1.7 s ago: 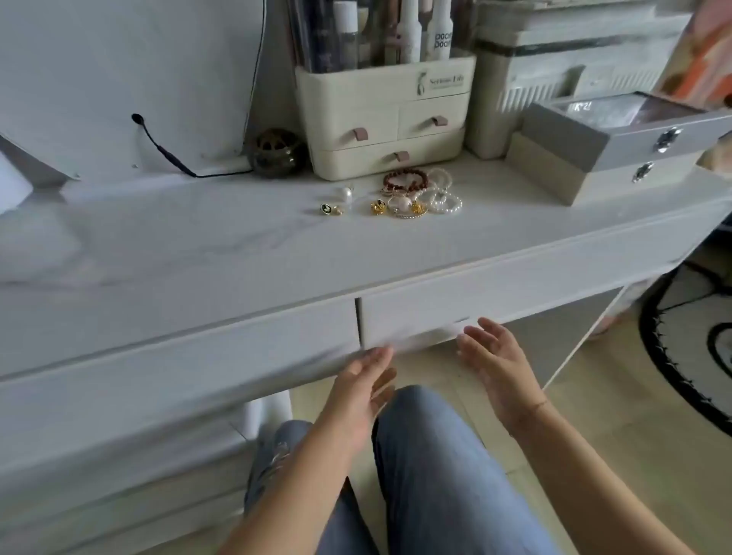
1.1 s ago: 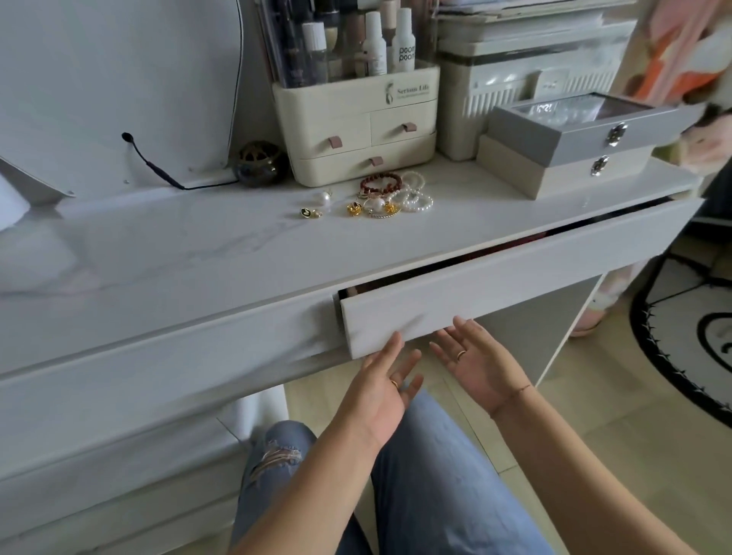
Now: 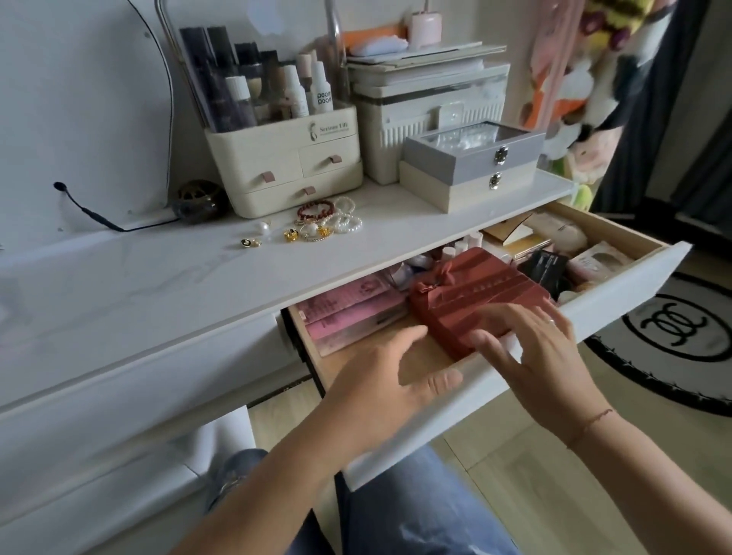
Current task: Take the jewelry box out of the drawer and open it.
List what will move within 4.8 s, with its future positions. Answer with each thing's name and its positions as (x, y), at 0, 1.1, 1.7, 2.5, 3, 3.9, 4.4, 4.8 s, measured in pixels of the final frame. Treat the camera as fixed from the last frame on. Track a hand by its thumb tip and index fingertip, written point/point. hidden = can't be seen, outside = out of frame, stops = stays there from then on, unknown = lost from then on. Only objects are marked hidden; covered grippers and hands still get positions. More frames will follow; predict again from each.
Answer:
white drawer: (538, 338) (538, 338) (538, 338) (538, 338) (505, 339) (444, 272) (380, 295) (380, 295)
red jewelry box: (478, 298) (389, 245) (158, 256) stops
left hand: (467, 371)/(434, 319) (364, 238)/(350, 236) (77, 226)/(110, 242) (413, 367)/(385, 289) (436, 373)/(384, 280) (320, 299)/(336, 264) (225, 261)/(191, 227) (105, 260)/(95, 245)
right hand: (474, 329)/(471, 311) (426, 222)/(430, 198) (176, 218)/(174, 226) (460, 337)/(469, 255) (455, 356)/(480, 271) (387, 273)/(402, 231) (272, 271)/(289, 212) (158, 260)/(177, 218)

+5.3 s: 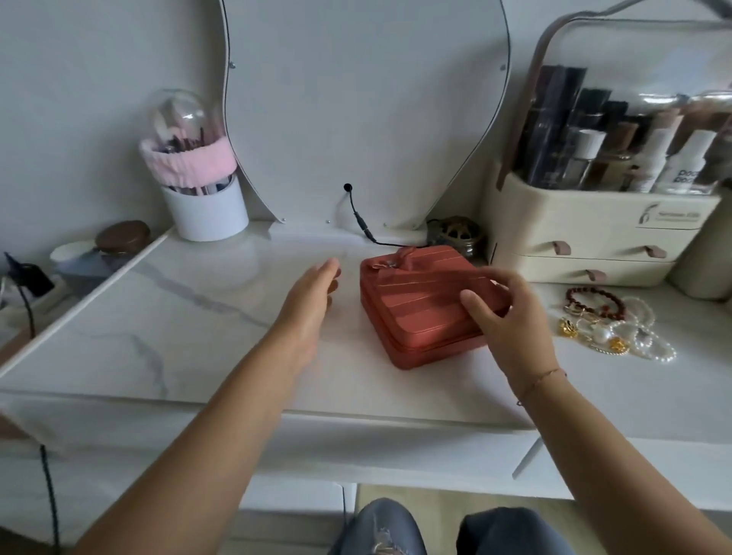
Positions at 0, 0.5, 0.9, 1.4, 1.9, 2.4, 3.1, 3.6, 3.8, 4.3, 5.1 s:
red jewelry box: (430, 304) (421, 301) (421, 300) (423, 300) (419, 303) (412, 316) (422, 318) (418, 320) (406, 313) (384, 313) (380, 312)
left hand: (338, 262)/(349, 263) (348, 286)/(363, 268) (352, 295)/(359, 278) (343, 281)/(347, 279) (391, 349)/(397, 343) (432, 390)/(434, 382) (444, 343)/(426, 302) (429, 342)/(421, 300) (401, 324)/(410, 298) (421, 346)/(424, 312) (419, 347)/(423, 314)
right hand: (458, 291)/(471, 270) (450, 290)/(456, 264) (450, 291)/(456, 263) (453, 289)/(459, 263) (451, 288)/(460, 263) (439, 313)/(467, 287) (430, 373)/(430, 382) (496, 361)/(506, 372) (456, 373)/(462, 386) (425, 369)/(435, 375) (469, 289)/(479, 298)

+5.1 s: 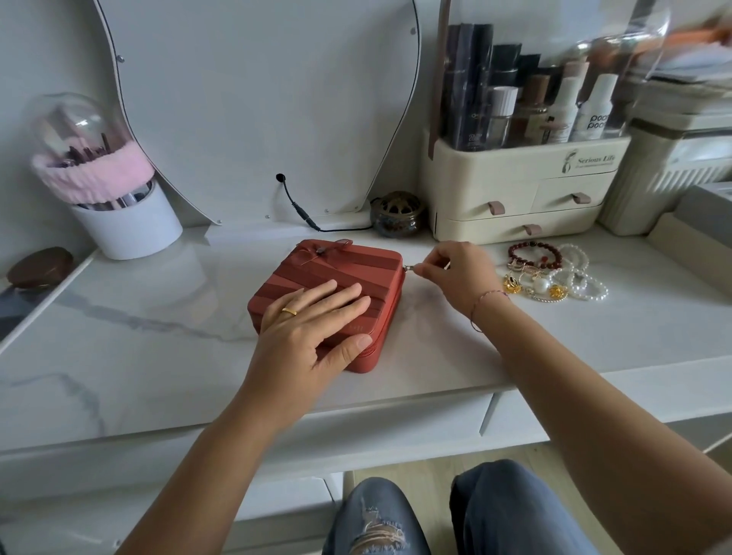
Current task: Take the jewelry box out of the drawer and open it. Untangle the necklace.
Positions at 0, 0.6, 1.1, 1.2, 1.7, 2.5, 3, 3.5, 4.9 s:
red jewelry box: (329, 301) (335, 304) (372, 295) (371, 292) (369, 292) (363, 292) (360, 285) (361, 284) (241, 276)
tangled gold necklace: hidden hidden (357, 347) (357, 347) (357, 347) (357, 347) (340, 350) (347, 338) (383, 281)
left hand: (365, 330)/(368, 296) (238, 287)/(274, 276) (291, 224)/(291, 201) (299, 220)/(295, 194) (296, 230)/(304, 234) (289, 231)/(301, 236) (295, 228)/(311, 246) (295, 228)/(314, 244) (233, 191)/(237, 189)
right hand: (415, 263)/(427, 270) (409, 314)/(397, 283) (416, 229)/(402, 210) (405, 231)/(395, 210) (409, 252)/(390, 253) (386, 250)/(377, 271) (331, 354)/(335, 333) (332, 333)/(327, 319) (380, 282)/(380, 281)

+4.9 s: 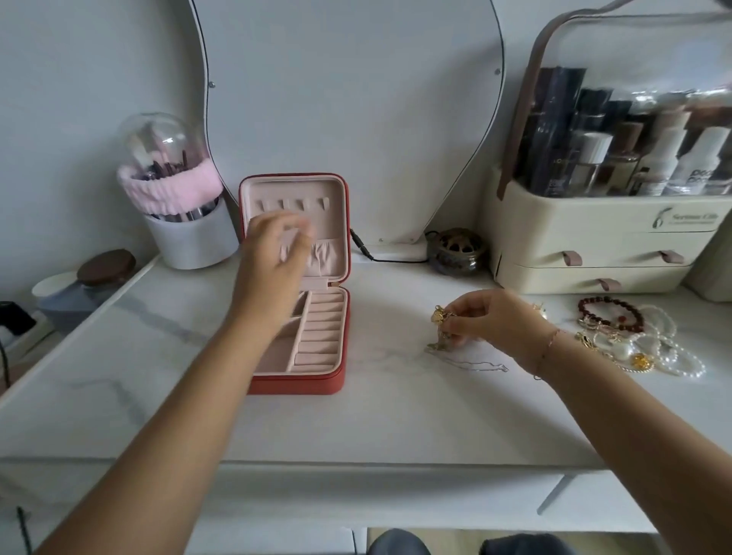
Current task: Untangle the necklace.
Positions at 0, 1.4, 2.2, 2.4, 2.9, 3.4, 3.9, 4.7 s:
tangled gold necklace: (441, 324) (485, 267) (497, 260) (501, 254) (485, 284) (489, 300) (490, 283) (514, 273)
silver chain necklace: (469, 364) (468, 356) (476, 345) (413, 330) (406, 329) (403, 330) (407, 329) (506, 348)
left hand: (307, 220)/(307, 216) (470, 349)/(478, 318) (464, 282)/(473, 286) (453, 259)/(459, 269) (441, 228)/(452, 237) (416, 219)/(430, 226) (442, 249)/(453, 253) (483, 340)/(498, 322)
right hand: (440, 326)/(440, 324) (502, 235)/(502, 249) (519, 230)/(505, 239) (522, 224)/(513, 233) (484, 266)/(489, 274) (480, 272)/(481, 284) (509, 244)/(495, 256) (534, 214)/(528, 222)

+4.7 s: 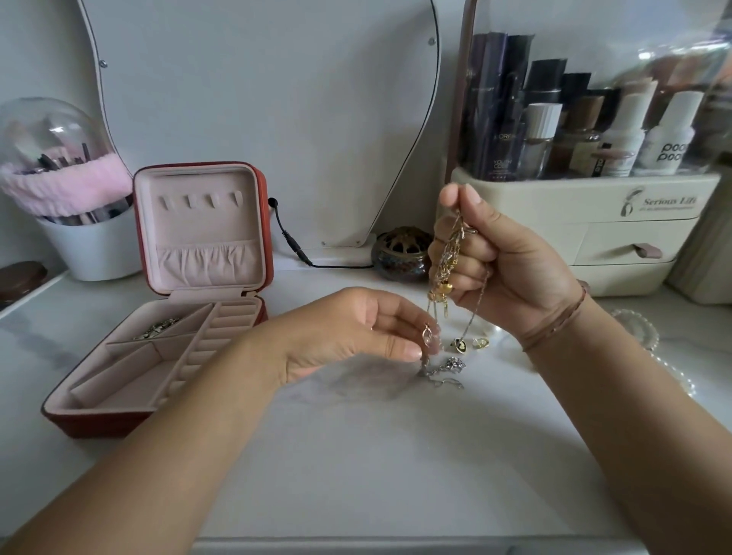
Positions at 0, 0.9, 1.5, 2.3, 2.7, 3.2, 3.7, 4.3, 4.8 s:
tangled gold necklace: (446, 272) (477, 262) (428, 300) (413, 299) (393, 305) (422, 302) (431, 263) (476, 233) (464, 252)
silver chain necklace: (440, 368) (409, 354) (384, 346) (336, 355) stops
left hand: (412, 359)/(433, 334) (381, 265)/(392, 277) (349, 229)/(351, 244) (378, 255)/(377, 280) (353, 219)/(357, 254) (354, 220)/(367, 243) (378, 255)/(375, 270) (369, 301)/(380, 292) (365, 273)/(383, 279)
right hand: (456, 193)/(442, 200) (491, 169)/(483, 196) (422, 228)/(414, 258) (411, 255)/(399, 277) (386, 304)/(384, 316) (397, 292)/(369, 287) (417, 224)/(428, 245) (480, 180)/(476, 200) (448, 205)/(452, 224)

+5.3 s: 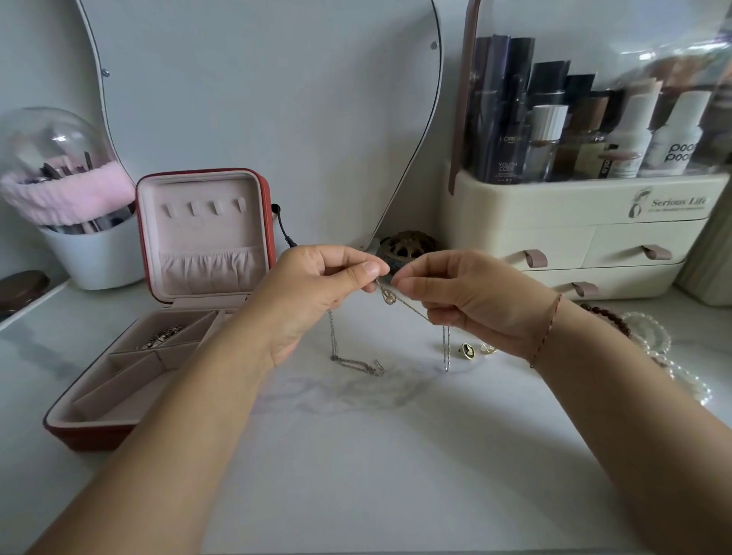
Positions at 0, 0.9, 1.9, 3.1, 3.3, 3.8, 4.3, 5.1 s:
tangled gold necklace: (417, 309) (437, 308) (422, 316) (379, 292) (378, 281) (397, 291) (415, 294) (410, 299)
left hand: (376, 265)/(389, 267) (383, 294)/(386, 286) (419, 293)/(429, 296) (383, 256)/(380, 251) (373, 248)/(375, 245) (381, 256)/(382, 234) (399, 256)/(425, 289) (401, 281)/(408, 289)
right hand: (395, 288)/(394, 289) (414, 252)/(415, 273) (417, 283)/(394, 276) (396, 294)/(392, 297) (387, 299)/(389, 298) (373, 289)/(386, 286) (420, 229)/(411, 240) (404, 264)/(402, 283)

